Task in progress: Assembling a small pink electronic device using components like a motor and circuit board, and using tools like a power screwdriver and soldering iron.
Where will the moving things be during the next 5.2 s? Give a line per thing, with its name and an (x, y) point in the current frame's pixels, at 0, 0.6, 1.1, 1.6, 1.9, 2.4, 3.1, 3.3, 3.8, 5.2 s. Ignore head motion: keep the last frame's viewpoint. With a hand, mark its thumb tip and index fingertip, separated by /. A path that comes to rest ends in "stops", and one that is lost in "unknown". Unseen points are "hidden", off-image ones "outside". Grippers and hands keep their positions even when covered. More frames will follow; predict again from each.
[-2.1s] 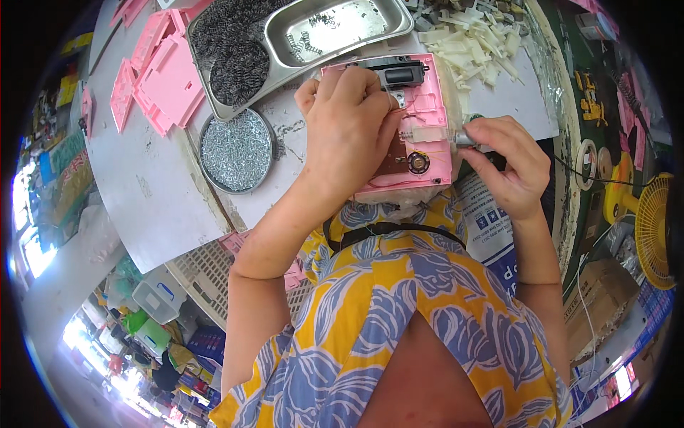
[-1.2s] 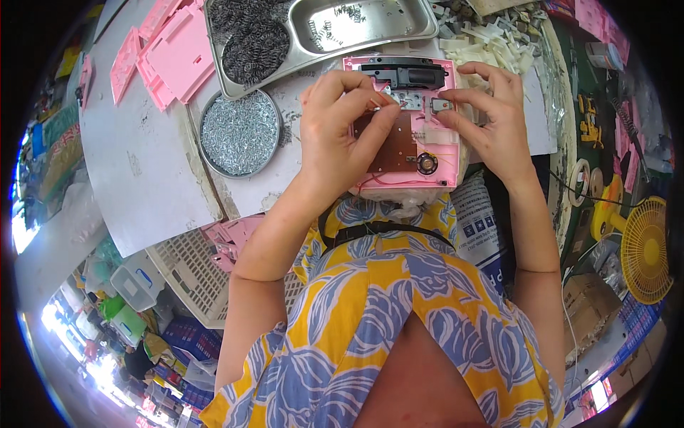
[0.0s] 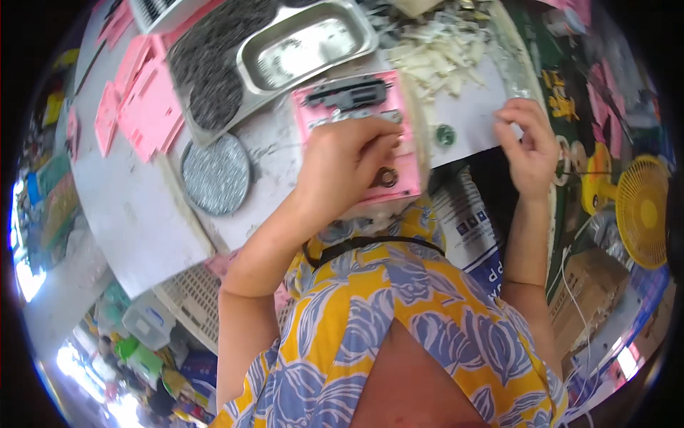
black soldering iron: (619, 118) (610, 98) (546, 129) (477, 122) (538, 144) (473, 161) (463, 155) (462, 154) (455, 163) (455, 151)
left hand: (390, 138)/(394, 131) (379, 135)/(378, 130) (389, 138)/(390, 132) (385, 137)/(385, 131) (385, 129)/(383, 120) (385, 128)/(381, 117) (387, 129)/(384, 119) (386, 128)/(384, 119) (386, 129)/(385, 118) (393, 121)/(386, 118)
right hand: (495, 126)/(499, 115) (611, 103)/(610, 104) (529, 141)/(549, 102) (418, 141)/(439, 93) (533, 151)/(534, 132) (474, 168)/(483, 150) (467, 164)/(475, 146) (464, 164)/(472, 146) (457, 176)/(466, 157) (457, 166)/(466, 143)

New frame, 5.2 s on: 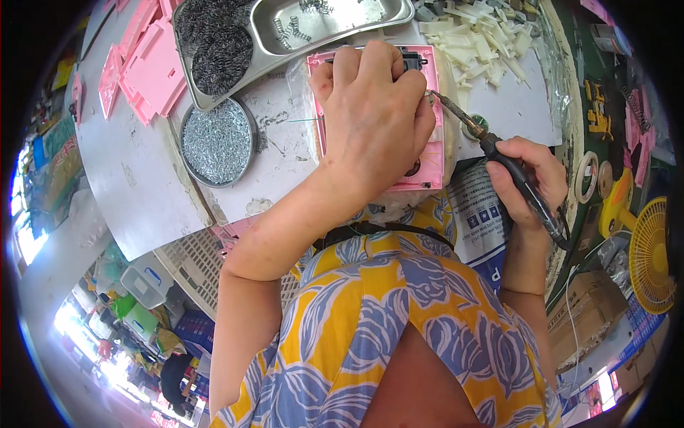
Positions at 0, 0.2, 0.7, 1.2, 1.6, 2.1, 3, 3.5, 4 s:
right hand: (487, 165)/(501, 142) (485, 165)/(499, 143) (477, 163)/(492, 152) (499, 158)/(517, 145) (496, 158)/(513, 145) (495, 157)/(511, 141) (478, 163)/(494, 145) (490, 161)/(508, 145) (491, 161)/(508, 145)

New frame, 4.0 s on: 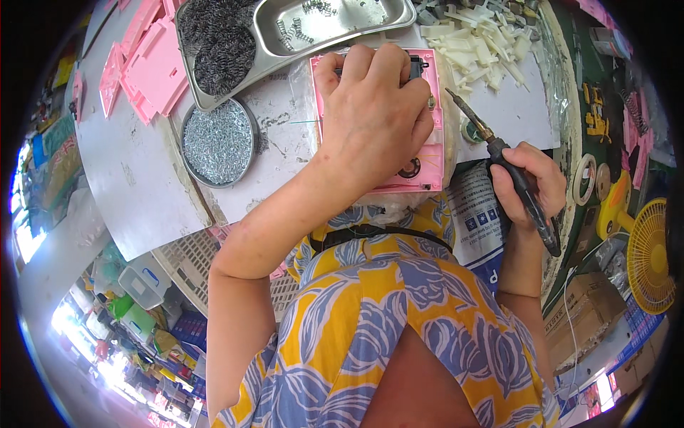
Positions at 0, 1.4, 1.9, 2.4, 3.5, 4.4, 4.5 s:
black soldering iron: (508, 163) (450, 69) (490, 74) (487, 143) (477, 148) (470, 140) (470, 140)
thin red wire: hidden (397, 91) (396, 87) (383, 86) stops
left hand: (424, 106)/(411, 105) (396, 104)/(391, 94) (388, 94)/(379, 90) (381, 94)/(364, 92) stops
right hand: (490, 164)/(507, 148) (409, 93)/(423, 27) (451, 98)/(476, 46) (476, 156)/(490, 131) (468, 158)/(473, 140) (458, 144)/(461, 128) (458, 144)/(461, 127)

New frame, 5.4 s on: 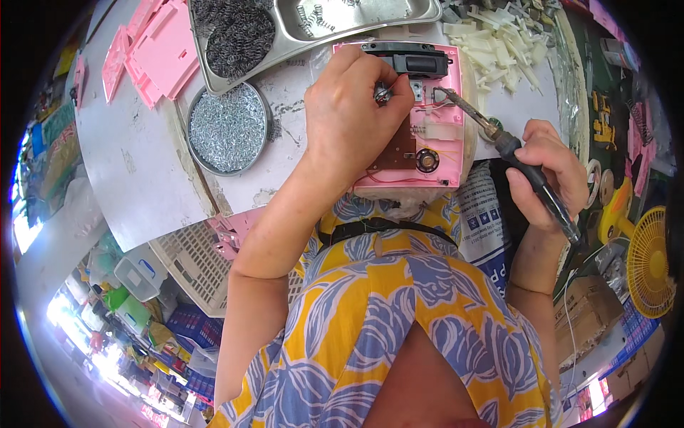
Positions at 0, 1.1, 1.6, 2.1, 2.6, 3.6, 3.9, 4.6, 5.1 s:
black soldering iron: (518, 158) (565, 162) (503, 123) (507, 126) (557, 181) (507, 197) (520, 198) (533, 201) (524, 205)
thin red wire: (406, 77) (391, 80) stops
thin yellow wire: hidden (453, 142) (439, 133) (440, 135) (417, 149) hidden hidden hidden hidden
left hand: (401, 83)/(389, 84) (436, 147)/(436, 139) (425, 141)/(421, 137) (426, 142)/(420, 136) (421, 150)/(424, 140) (417, 149)/(420, 139) (418, 153)/(422, 140) (418, 157)/(431, 152) (415, 159)/(429, 155)
right hand: (508, 169)/(521, 149) (541, 172)/(562, 149) (448, 137)/(462, 97) (451, 136)/(468, 97) (543, 190)/(553, 167) (501, 207)/(502, 184) (514, 207)/(517, 184) (525, 213)/(528, 188) (513, 221)/(515, 199)

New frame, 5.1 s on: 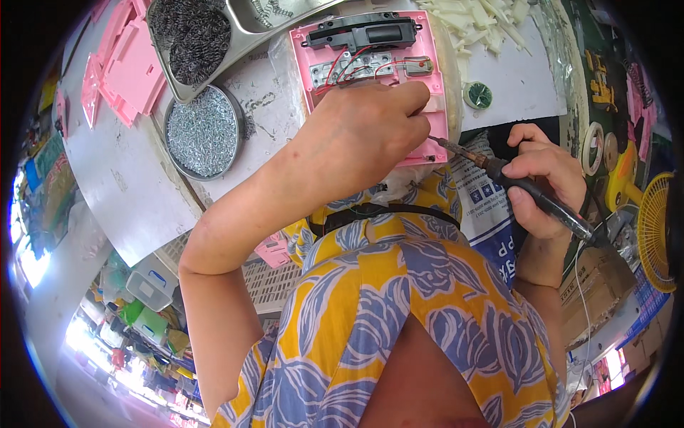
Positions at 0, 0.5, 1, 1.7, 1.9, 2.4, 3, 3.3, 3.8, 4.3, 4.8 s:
black soldering iron: (514, 180) (508, 178) (505, 177) (658, 182) (661, 151) hidden hidden hidden hidden hidden hidden
left hand: (396, 137)/(411, 130) (396, 141)/(411, 130) (399, 140)/(413, 131) (390, 141)/(403, 135) (393, 140)/(404, 132) (401, 132)/(411, 113) (387, 80)/(400, 62) (384, 90)/(408, 67) (383, 89)/(409, 67) (387, 87)/(412, 65) (377, 101)/(391, 75)
right hand: (512, 195)/(511, 170) (505, 192)/(503, 169) (504, 190)/(503, 166) (662, 180)/(663, 177) unknown

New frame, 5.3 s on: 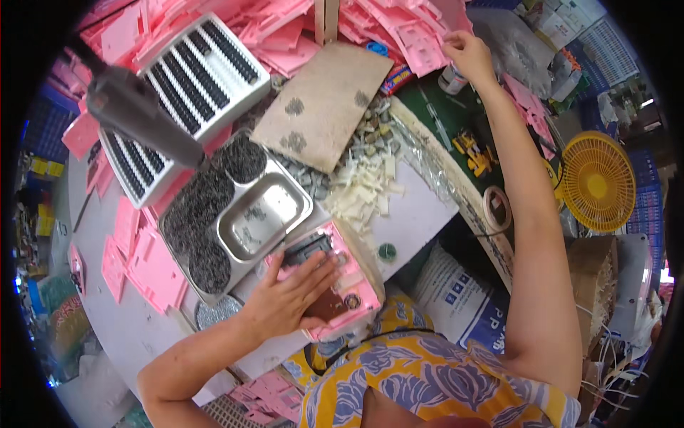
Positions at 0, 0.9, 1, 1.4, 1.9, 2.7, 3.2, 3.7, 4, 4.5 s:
pink plastic cover panel: (451, 24) (367, 251) (288, 240) (326, 279) (315, 288) (314, 289) (314, 289) (307, 284) (294, 296) (287, 318)
grey power screwdriver: (139, 116) hidden hidden hidden hidden hidden (310, 155) (442, 261) (411, 264) (462, 276)
left hand: (323, 327)/(335, 273) (334, 262)/(310, 229) (322, 266)/(301, 235) (325, 300)/(272, 265) (316, 314)/(277, 294) (226, 310)/(222, 318) (259, 316)/(250, 324) (347, 311)/(334, 313) (327, 315)/(309, 307) (217, 314)/(214, 323)
right hand: (438, 47)/(445, 40) (433, 209)/(392, 118) (397, 232)/(371, 142) (371, 291)/(364, 251) (358, 297)/(336, 264) unknown

